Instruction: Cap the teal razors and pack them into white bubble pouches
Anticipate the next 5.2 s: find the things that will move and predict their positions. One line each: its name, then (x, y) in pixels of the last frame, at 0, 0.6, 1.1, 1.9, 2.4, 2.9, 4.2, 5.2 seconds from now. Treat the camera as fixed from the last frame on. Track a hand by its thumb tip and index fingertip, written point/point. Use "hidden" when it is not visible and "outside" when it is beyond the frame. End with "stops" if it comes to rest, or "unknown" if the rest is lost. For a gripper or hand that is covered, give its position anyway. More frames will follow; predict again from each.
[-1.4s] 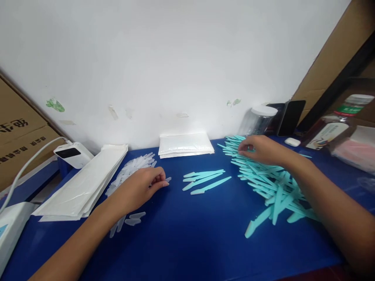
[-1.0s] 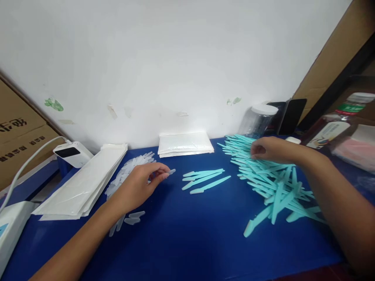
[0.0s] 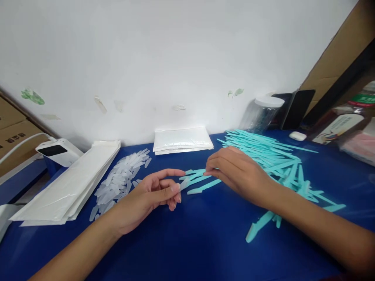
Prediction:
white bubble pouch: (69, 180) (69, 180) (69, 180) (84, 178) (88, 174) (127, 150) (162, 168) hidden
bunch of capped teal razors: (200, 182) (200, 182) (200, 182) (202, 182) (196, 181) (199, 168) (209, 162) hidden
teal razor: (200, 175) (195, 179) (193, 189) hidden hidden hidden hidden hidden
clear razor cap: (183, 185) (184, 186) (184, 193) hidden hidden hidden hidden hidden
left hand: (182, 185)/(186, 174) (184, 187)/(188, 175) (186, 191)/(191, 177) (113, 160)/(92, 156) (111, 160)/(83, 151) (139, 160)/(124, 131) (159, 180)/(163, 153) unknown
right hand: (210, 169)/(208, 172) (207, 177)/(203, 180) (206, 188)/(199, 191) (207, 192)/(205, 172) (202, 184)/(208, 183) (213, 174)/(214, 177) (220, 169)/(220, 169) (253, 171)/(263, 132)

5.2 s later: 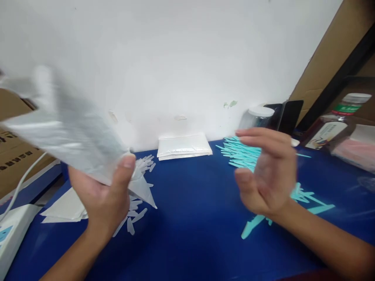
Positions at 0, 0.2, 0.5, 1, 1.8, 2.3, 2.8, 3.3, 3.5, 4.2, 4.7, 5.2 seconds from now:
white bubble pouch: hidden hidden (196, 161) (181, 169) (182, 176) stops
bunch of teal razors: hidden hidden hidden hidden hidden hidden (235, 139) (195, 171) stops
clear razor cap: hidden hidden hidden hidden hidden hidden (168, 169) (176, 174) (176, 175) stops
right hand: (234, 170)/(237, 142) (201, 188)/(199, 171) (197, 189)/(204, 183) (193, 184)/(192, 176) (241, 149)/(242, 151) (246, 155)/(249, 156) (240, 147)/(240, 148) (208, 173)/(200, 172) (208, 172)/(200, 171) (211, 172)/(202, 171) (211, 171)/(203, 169) (212, 171)/(204, 169)

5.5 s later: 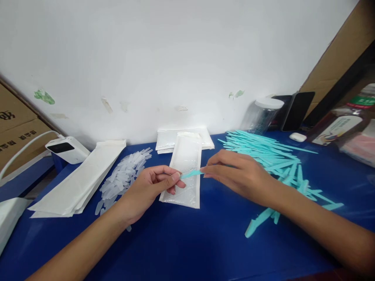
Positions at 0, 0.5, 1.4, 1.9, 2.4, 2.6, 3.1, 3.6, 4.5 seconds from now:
bunch of teal razors: (195, 173) (195, 175) (250, 135) (253, 142) (253, 141) (250, 142) (211, 159) (204, 170) (200, 176)
clear razor cap: hidden hidden hidden (163, 160) (167, 161) (167, 163) (177, 171) (187, 178) (188, 179)
left hand: (180, 175)/(180, 178) (180, 174)/(178, 174) (149, 166)/(146, 170) (164, 161)/(164, 161) (167, 164)/(167, 163) (169, 165)/(169, 163) (177, 171)/(177, 169) (185, 180)/(187, 177) (186, 176)/(188, 177)
right hand: (211, 172)/(202, 170) (208, 176)/(200, 171) (244, 145)/(250, 147) (252, 155)/(254, 154) (254, 154)/(256, 154) (252, 151)/(253, 154) (215, 166)/(219, 168) (208, 177)/(211, 178) (211, 176)/(211, 177)

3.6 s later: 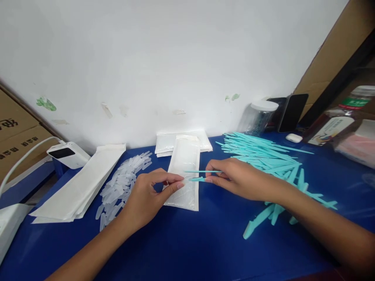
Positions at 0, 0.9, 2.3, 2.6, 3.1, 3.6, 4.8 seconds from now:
bunch of teal razors: (202, 173) (198, 179) hidden (220, 148) (214, 158) (210, 167) (206, 193)
clear razor cap: hidden hidden (148, 187) (155, 180) (162, 170) (171, 177) (188, 192)
left hand: (184, 183)/(186, 180) (185, 179)/(187, 180) (150, 185)/(146, 182) (159, 179)/(152, 184) (163, 169)/(169, 167) (169, 176)/(172, 177) (189, 190)/(187, 191)

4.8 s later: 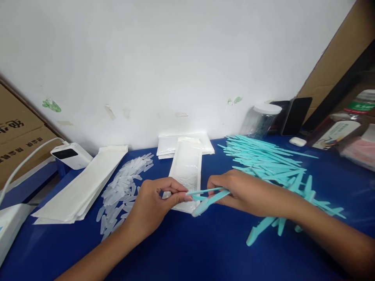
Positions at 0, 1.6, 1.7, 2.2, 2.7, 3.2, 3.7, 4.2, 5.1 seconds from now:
bunch of teal razors: (208, 197) (265, 145) (266, 147) (260, 153) (212, 172) (225, 165) (216, 177) (209, 192) (230, 142)
clear razor cap: hidden (152, 164) (154, 166) (158, 167) (169, 175) (169, 174) (180, 182) (189, 190) hidden
left hand: (191, 193)/(189, 194) (153, 166)/(151, 166) (154, 166)/(153, 165) (157, 169)/(158, 166) (169, 176)/(171, 171) (169, 176)/(171, 172) (179, 184)/(180, 182) (186, 190)/(187, 191) (143, 193)/(144, 189)
right hand: (211, 201)/(216, 201) (267, 160)/(271, 156) (268, 164)/(272, 163) (266, 167)/(269, 168) (211, 179)/(217, 176) (227, 175)/(236, 177) (214, 187)/(225, 189) (210, 198)/(216, 199) (220, 154)/(228, 158)

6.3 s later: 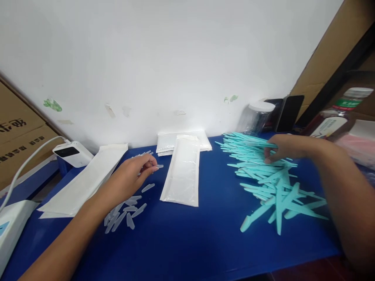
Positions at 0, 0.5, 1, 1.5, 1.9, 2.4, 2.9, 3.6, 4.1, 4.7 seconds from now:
white bubble pouch: (183, 171) (183, 171) (183, 171) (183, 171) (183, 171) (183, 171) (183, 171) (187, 172) (167, 165) hidden
bunch of teal razors: (262, 145) (258, 149) (226, 148) (223, 151) (219, 153) (221, 152) (211, 161) (212, 157) (223, 161) (234, 150)
clear razor cap: (159, 166) (161, 167) (170, 171) (180, 175) (183, 176) (184, 176) (187, 181) hidden hidden hidden
teal razor: hidden hidden (219, 160) (204, 170) (202, 175) (203, 175) (196, 181) hidden hidden hidden
left hand: (159, 167)/(156, 169) (161, 168)/(159, 168) (173, 173)/(171, 172) (180, 177)/(180, 177) (179, 177)/(179, 176) (182, 177)/(179, 177) (187, 183)/(185, 181) (185, 175)/(179, 170) (185, 206)/(193, 178) unknown
right hand: (267, 161)/(267, 161) (261, 165)/(266, 162) (216, 164)/(223, 162) (212, 176)/(215, 173) (210, 181)/(216, 178) (211, 180)/(217, 177) (201, 187)/(201, 180) (200, 165)/(210, 173) (201, 174)/(207, 178) (224, 156)/(219, 159)

